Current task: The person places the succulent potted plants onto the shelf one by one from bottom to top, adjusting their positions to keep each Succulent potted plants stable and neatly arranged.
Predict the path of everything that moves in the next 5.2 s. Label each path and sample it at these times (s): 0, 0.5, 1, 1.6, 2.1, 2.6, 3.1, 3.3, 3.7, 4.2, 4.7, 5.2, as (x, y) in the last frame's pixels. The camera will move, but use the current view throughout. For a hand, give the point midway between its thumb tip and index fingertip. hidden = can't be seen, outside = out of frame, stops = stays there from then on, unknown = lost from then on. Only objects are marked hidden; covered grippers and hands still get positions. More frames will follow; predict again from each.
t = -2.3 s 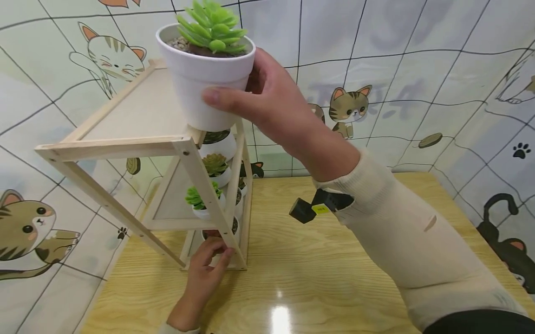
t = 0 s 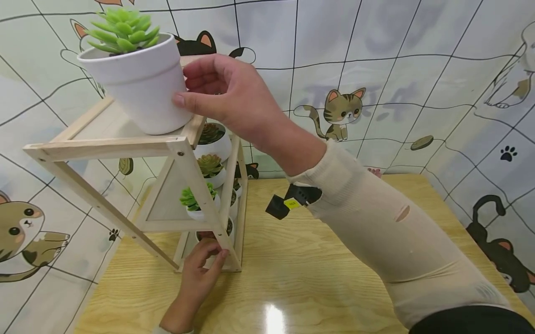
right hand: (183, 89) (183, 93) (187, 94) (243, 96) (337, 111) (382, 152) (387, 170) (387, 173) (379, 178) (372, 179) stops

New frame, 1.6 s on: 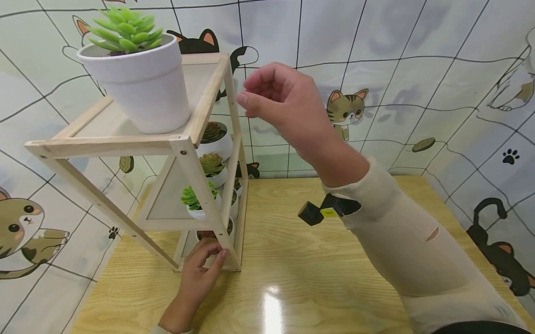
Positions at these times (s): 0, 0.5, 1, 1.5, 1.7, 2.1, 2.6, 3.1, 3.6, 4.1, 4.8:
pink succulent in small square white pot: (378, 174) (378, 174) (378, 174) (378, 174) (378, 174) (371, 182) (373, 182) (374, 183) (373, 183) (374, 182) (372, 177)
right hand: (246, 95) (340, 111) (384, 153) (388, 171) (388, 174) (381, 180) (373, 181) (375, 183) (374, 184) (377, 183) (372, 176)

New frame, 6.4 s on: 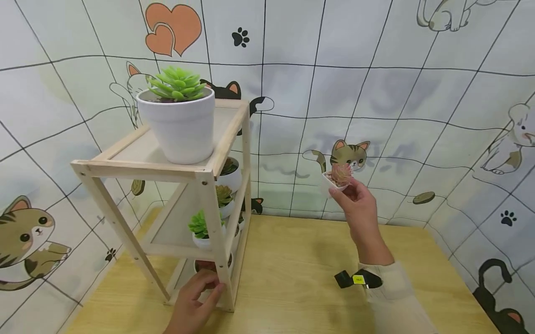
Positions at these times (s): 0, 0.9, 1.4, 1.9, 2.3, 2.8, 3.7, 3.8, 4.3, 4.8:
pink succulent in small square white pot: (338, 178) (286, 131) (259, 114) (245, 109) (231, 108) (225, 103) (221, 99) stops
right hand: (339, 183) (291, 137) (267, 116) (252, 111) (239, 109) (233, 106) (229, 100) stops

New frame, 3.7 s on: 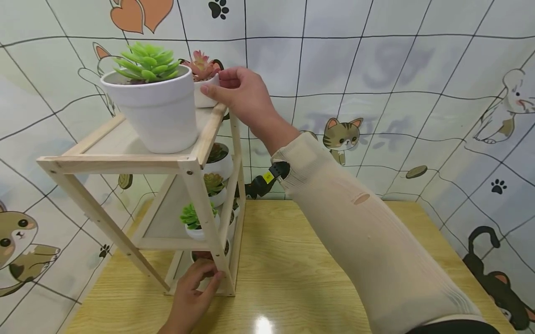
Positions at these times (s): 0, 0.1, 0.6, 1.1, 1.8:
right hand: (213, 83) (211, 83) (213, 84) (213, 84) (258, 99)

